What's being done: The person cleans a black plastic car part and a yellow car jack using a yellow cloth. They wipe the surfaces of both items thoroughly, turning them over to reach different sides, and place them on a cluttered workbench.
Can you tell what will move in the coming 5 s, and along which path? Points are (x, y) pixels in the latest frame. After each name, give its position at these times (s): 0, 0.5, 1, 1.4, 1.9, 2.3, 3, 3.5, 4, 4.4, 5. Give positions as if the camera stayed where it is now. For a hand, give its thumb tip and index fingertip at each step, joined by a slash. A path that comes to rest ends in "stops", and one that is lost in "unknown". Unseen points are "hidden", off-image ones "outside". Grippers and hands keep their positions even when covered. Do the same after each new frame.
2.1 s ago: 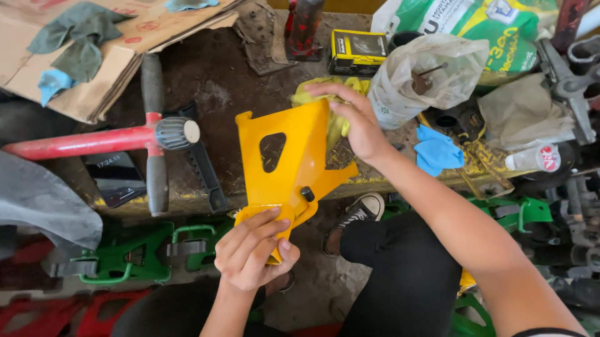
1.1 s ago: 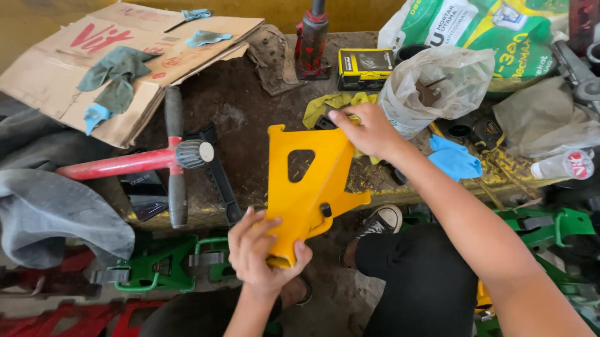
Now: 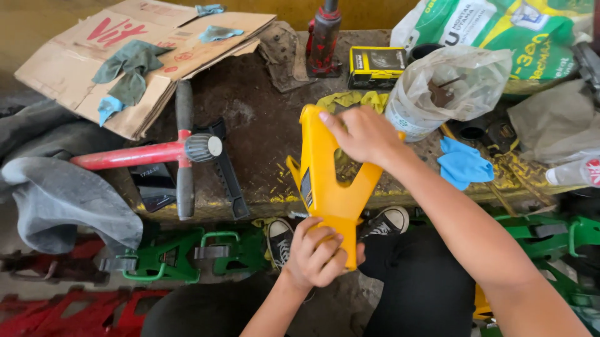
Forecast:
yellow metal jack stand: (337, 183) (333, 171) (339, 177) (338, 167) (337, 160) (339, 160) (336, 156) (335, 149) (333, 145) (336, 152) (336, 146)
yellow wiping cloth: hidden hidden (294, 118) (291, 151) (301, 151) (318, 160) (315, 166) (289, 149) (303, 152) (301, 114) (289, 98)
left hand: (356, 243)/(339, 248) (353, 224)/(339, 228) (354, 222)/(340, 223) (353, 218)/(337, 216) (351, 210)/(323, 198) (355, 210)/(308, 188) (351, 214)/(323, 176) (289, 166)/(288, 156) (319, 190)/(310, 166) (293, 146)/(310, 119) (293, 99)/(291, 87)
right hand: (321, 118)/(344, 140) (321, 108)/(334, 119) (286, 148)/(292, 125) (300, 159)/(299, 156) (317, 164)/(297, 167) (331, 185)/(300, 162) (335, 230)/(322, 168) (351, 209)/(329, 171) (364, 192)/(338, 168) (361, 201)/(339, 170) (358, 190)/(338, 170)

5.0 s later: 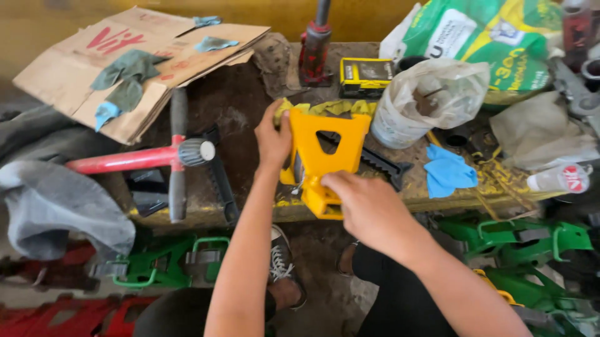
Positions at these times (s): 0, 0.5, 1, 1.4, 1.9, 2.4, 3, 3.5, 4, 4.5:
yellow metal jack stand: (325, 157) (326, 163) (332, 168) (333, 172) (334, 168) (333, 169) (333, 169) (334, 172) (332, 170) (325, 167)
yellow wiping cloth: (282, 110) (284, 107) (309, 111) hidden hidden hidden hidden (374, 119) (324, 127) (310, 189)
left hand: (286, 111)/(284, 100) (284, 99)/(285, 109) (322, 122)/(312, 104) (360, 124)/(330, 122) (377, 137)/(333, 121) (373, 154)/(347, 135) (385, 131)/(345, 118) (385, 129)/(372, 125) (327, 134)/(330, 121) (310, 199)/(320, 170)
right hand: (347, 199)/(327, 180) (341, 213)/(320, 188) (343, 219)/(321, 194) (344, 224)/(320, 196) (345, 229)/(323, 200) (343, 232)/(325, 210) (347, 235)/(330, 212) (347, 237)/(326, 211) (339, 232)/(321, 202) (340, 225)/(323, 189)

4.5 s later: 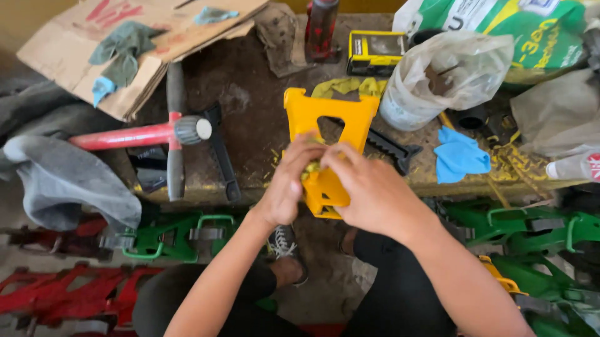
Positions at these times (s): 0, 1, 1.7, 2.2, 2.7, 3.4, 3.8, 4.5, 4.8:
yellow wiping cloth: (312, 167) (349, 130) (342, 97) (313, 124) (368, 150) (374, 181) (377, 174) (348, 200) (336, 204)
left hand: (311, 177)/(324, 148) (345, 173)/(292, 121) (357, 177)/(298, 131) (357, 181)/(302, 137) (360, 179)/(304, 137) (351, 168)/(306, 133) (355, 168)/(305, 132) (354, 165)/(308, 130) (358, 171)/(311, 131)
right hand: (341, 204)/(325, 167) (347, 146)/(348, 127) (347, 106)/(339, 90) (326, 137)/(309, 129) (366, 163)/(370, 149) (359, 153)/(360, 158) (383, 136)/(376, 164) (368, 185)/(356, 168) (372, 181)/(329, 166)

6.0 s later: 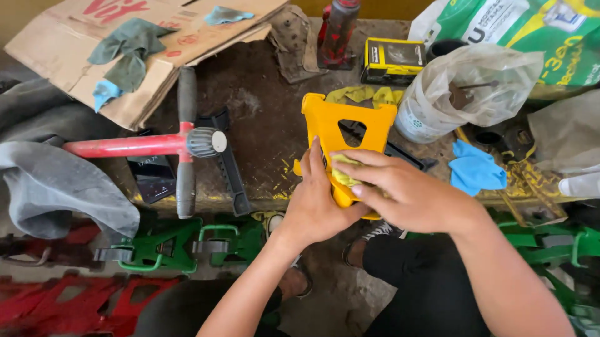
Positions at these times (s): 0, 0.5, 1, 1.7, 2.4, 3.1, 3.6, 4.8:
yellow metal jack stand: (347, 150) (350, 151) (350, 156) (345, 157) (347, 169) (345, 171) (344, 168) (345, 176)
yellow wiping cloth: (345, 172) (352, 166) (325, 136) (367, 175) (359, 100) (378, 98) (391, 96) (303, 100)
left hand: (369, 208)/(311, 140) (354, 199)/(322, 146) (359, 206)/(311, 152) (366, 204)/(313, 150) (359, 224)/(312, 164) (357, 227)/(311, 166) stops
right hand: (358, 191)/(337, 166) (336, 181)/(331, 170) (305, 147)/(316, 141) (352, 151)/(335, 137) (370, 111)/(362, 96) (317, 88)/(325, 95) (404, 73)/(403, 81) (305, 106)/(306, 86)

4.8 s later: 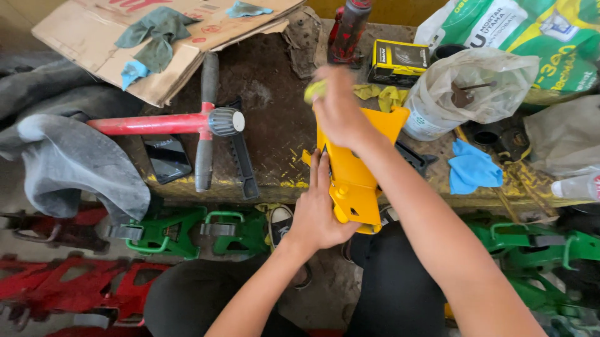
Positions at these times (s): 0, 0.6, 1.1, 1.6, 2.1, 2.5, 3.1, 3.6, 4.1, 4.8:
yellow metal jack stand: (352, 164) (353, 165) (354, 161) (355, 162) (358, 153) (355, 147) (357, 152) (357, 150) (356, 155) (357, 147)
yellow wiping cloth: (316, 91) (316, 99) (332, 93) (327, 121) (322, 154) (343, 166) (336, 172) (315, 159) (317, 149) (320, 137)
left hand: (361, 214)/(321, 152) (360, 213)/(321, 152) (360, 214)/(322, 152) (360, 215)/(321, 151) (363, 208)/(309, 142) (358, 203)/(328, 143) (359, 207)/(332, 153) (316, 161)/(316, 150) (317, 138)/(312, 118) (316, 129)/(310, 106)
right hand: (317, 97)/(319, 78) (318, 103)/(310, 93) (334, 97)/(325, 78) (309, 112)/(305, 104) (327, 166)/(302, 125) (345, 213)/(338, 130) (359, 233)/(342, 159) (350, 221)/(333, 163) (351, 230)/(320, 175) (353, 216)/(335, 161)

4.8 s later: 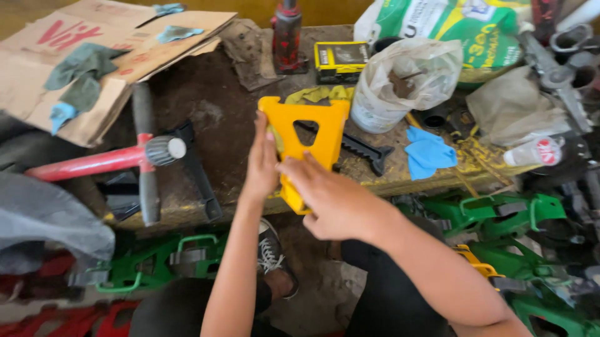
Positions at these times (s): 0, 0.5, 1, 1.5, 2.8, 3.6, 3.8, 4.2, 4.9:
yellow metal jack stand: (303, 150) (300, 144) (300, 139) (305, 138) (278, 142) (286, 136) (290, 136) (287, 135) (273, 131)
yellow wiping cloth: (276, 142) (276, 155) (264, 159) (292, 199) (255, 180) (245, 121) (239, 112) (259, 116) (238, 147)
left hand: (269, 136)/(261, 114) (271, 153)/(260, 131) (265, 153)/(262, 142) (274, 173)/(292, 179) (243, 147)/(266, 160) (256, 139)/(246, 120) (256, 135)/(253, 116) (269, 146)/(269, 125) (260, 162)/(248, 146)
right hand: (310, 217)/(283, 166) (308, 208)/(276, 165) (309, 193)/(281, 163) (313, 195)/(301, 181) (299, 181)/(309, 169) (310, 162)/(321, 149) (311, 165)/(322, 151) (308, 163)/(315, 146) (291, 161)/(290, 142)

